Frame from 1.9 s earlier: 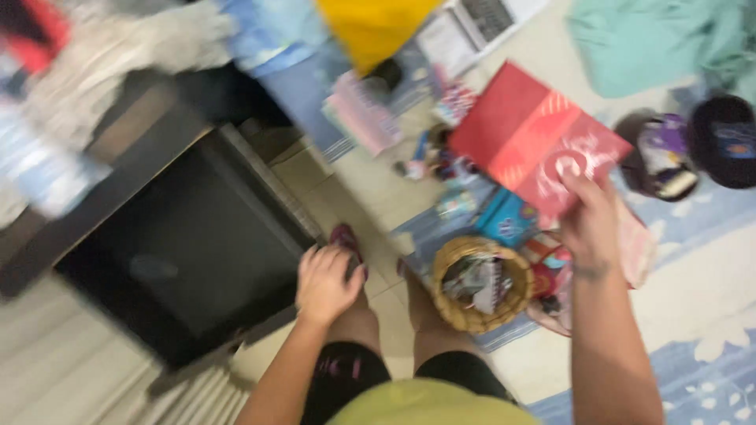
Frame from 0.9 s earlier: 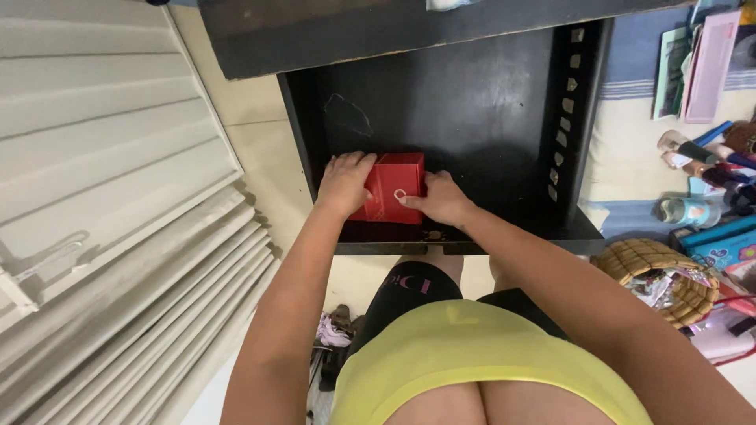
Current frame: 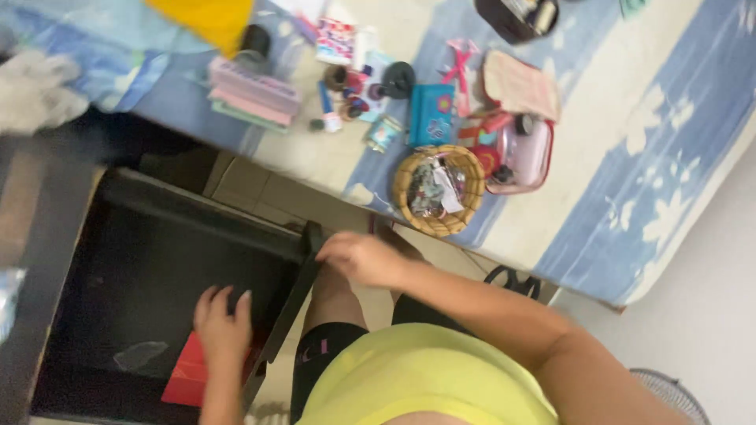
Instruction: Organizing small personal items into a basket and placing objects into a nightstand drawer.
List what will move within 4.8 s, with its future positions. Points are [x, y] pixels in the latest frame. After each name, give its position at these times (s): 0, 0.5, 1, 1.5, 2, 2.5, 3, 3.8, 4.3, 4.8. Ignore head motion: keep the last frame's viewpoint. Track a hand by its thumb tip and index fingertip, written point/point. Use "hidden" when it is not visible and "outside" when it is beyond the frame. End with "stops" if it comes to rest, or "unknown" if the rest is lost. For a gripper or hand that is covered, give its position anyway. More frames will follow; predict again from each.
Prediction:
pink and green flat packets: [250, 102] [250, 102] [250, 95] [252, 94] [271, 246] [208, 299] [204, 337] [243, 323] stops
green and blue toothbrush: [206, 77] [206, 77] [206, 77] [222, 76] [216, 244] outside outside [153, 385] [182, 357] [186, 348]
left hand: [245, 296]/[228, 288] [305, 232]/[278, 222] [298, 227]/[277, 217] [294, 225]/[260, 215] [196, 241]/[207, 225] outside outside [163, 381]/[151, 369] [195, 348]/[191, 339] [199, 344]/[187, 342]
right hand: [332, 263]/[322, 258] [409, 134]/[404, 129] [279, 121]/[277, 114] [267, 124]/[257, 98] [281, 263]/[265, 245] [202, 339]/[180, 311] [193, 343]/[176, 346] [201, 331]/[197, 322] [231, 319]/[227, 315] [213, 326]/[207, 318]

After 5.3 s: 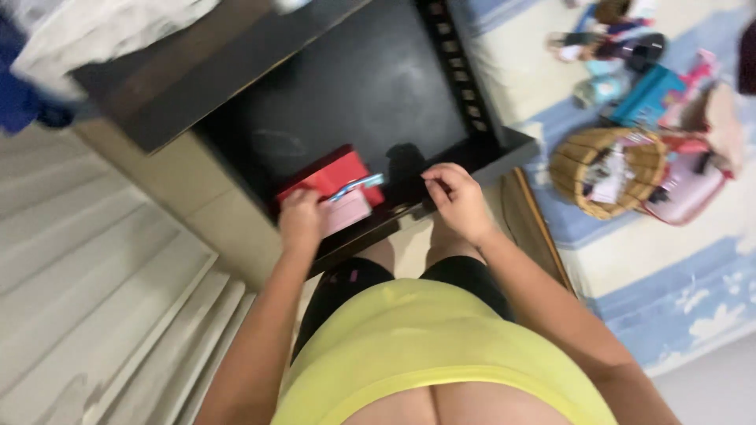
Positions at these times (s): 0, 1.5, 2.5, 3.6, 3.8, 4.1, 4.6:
green and blue toothbrush: [339, 194] [300, 216] [300, 216] [300, 216] [300, 216] [300, 216] hidden
wicker basket of small items: [607, 171] [483, 127] [357, 133] [388, 140] [389, 168] stops
striped cosmetic bag: [688, 179] [688, 179] [688, 179] [688, 179] [688, 179] [688, 179] [646, 177]
left hand: [327, 206]/[318, 196] [429, 169]/[414, 128] [311, 149]/[311, 114] [380, 168]/[379, 141] [437, 182]/[441, 161] [470, 197]/[469, 170] [572, 159]/[564, 147]
right hand: [428, 185]/[425, 177] [538, 163]/[571, 120] [395, 180]/[388, 169] [437, 198]/[435, 178] [487, 185]/[487, 167] [564, 190]/[565, 181] [650, 183]/[641, 185]

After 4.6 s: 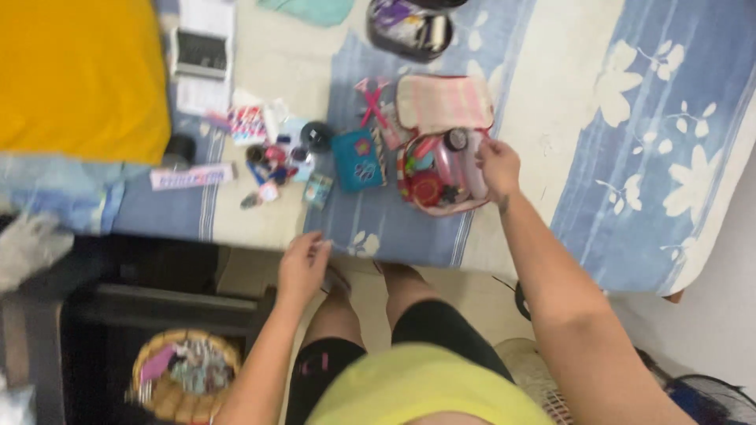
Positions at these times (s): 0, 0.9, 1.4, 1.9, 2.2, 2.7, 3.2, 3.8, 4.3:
striped cosmetic bag: [445, 169] [463, 176] [471, 189] [459, 193] [459, 180] [454, 183] [421, 182] [424, 186] [443, 182]
left hand: [326, 244]/[320, 233] [413, 166]/[423, 164] [500, 152]/[494, 149] [490, 155]/[486, 154] [516, 196]/[515, 194] [461, 207]/[446, 186] [380, 207]/[370, 219] [390, 216]/[377, 223] [421, 222]/[413, 226]
right hand: [482, 145]/[480, 148] [511, 152]/[506, 144] [511, 150]/[505, 146] [515, 209]/[513, 204] [507, 224]/[508, 225] [442, 243]/[438, 235] [480, 209]/[479, 207] [432, 117]/[428, 111] [367, 121]/[371, 126]

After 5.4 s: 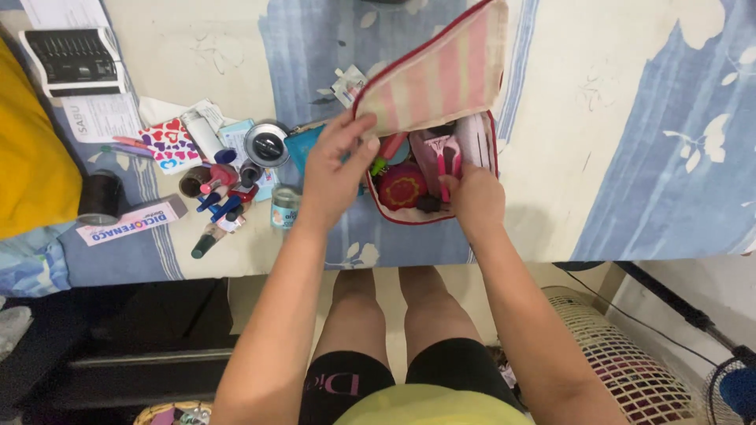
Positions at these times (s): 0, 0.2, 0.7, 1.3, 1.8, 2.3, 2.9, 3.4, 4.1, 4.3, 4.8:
striped cosmetic bag: [432, 159] [436, 168] [446, 172] [450, 153] [449, 161] [444, 175] [444, 187] [435, 181] [490, 182] [483, 189] [479, 179]
pair of pink razors: [448, 169] [441, 187] [441, 187] [441, 187] [441, 187] hidden hidden hidden hidden hidden hidden
white and pink Pond's sachet: [350, 86] [350, 86] [350, 86] [369, 48] [477, 146] hidden hidden hidden hidden hidden hidden
left hand: [373, 146]/[370, 122] [384, 177]/[383, 160] [386, 194]/[392, 188] [349, 73]/[341, 63] [414, 179]/[414, 139] [382, 167]/[376, 146] [491, 139]/[483, 134] [501, 205]/[498, 204] [420, 256]/[424, 239] [422, 257]/[425, 242] [419, 249]/[419, 243]
right hand: [443, 179]/[461, 182] [460, 187]/[471, 185] [503, 136]/[532, 98] [516, 98]/[513, 88] [511, 105]/[513, 90] [517, 156]/[508, 152] [525, 145]/[516, 140] [514, 229]/[518, 228] [438, 258]/[440, 254] [437, 257]/[435, 252] [447, 233]/[436, 246]

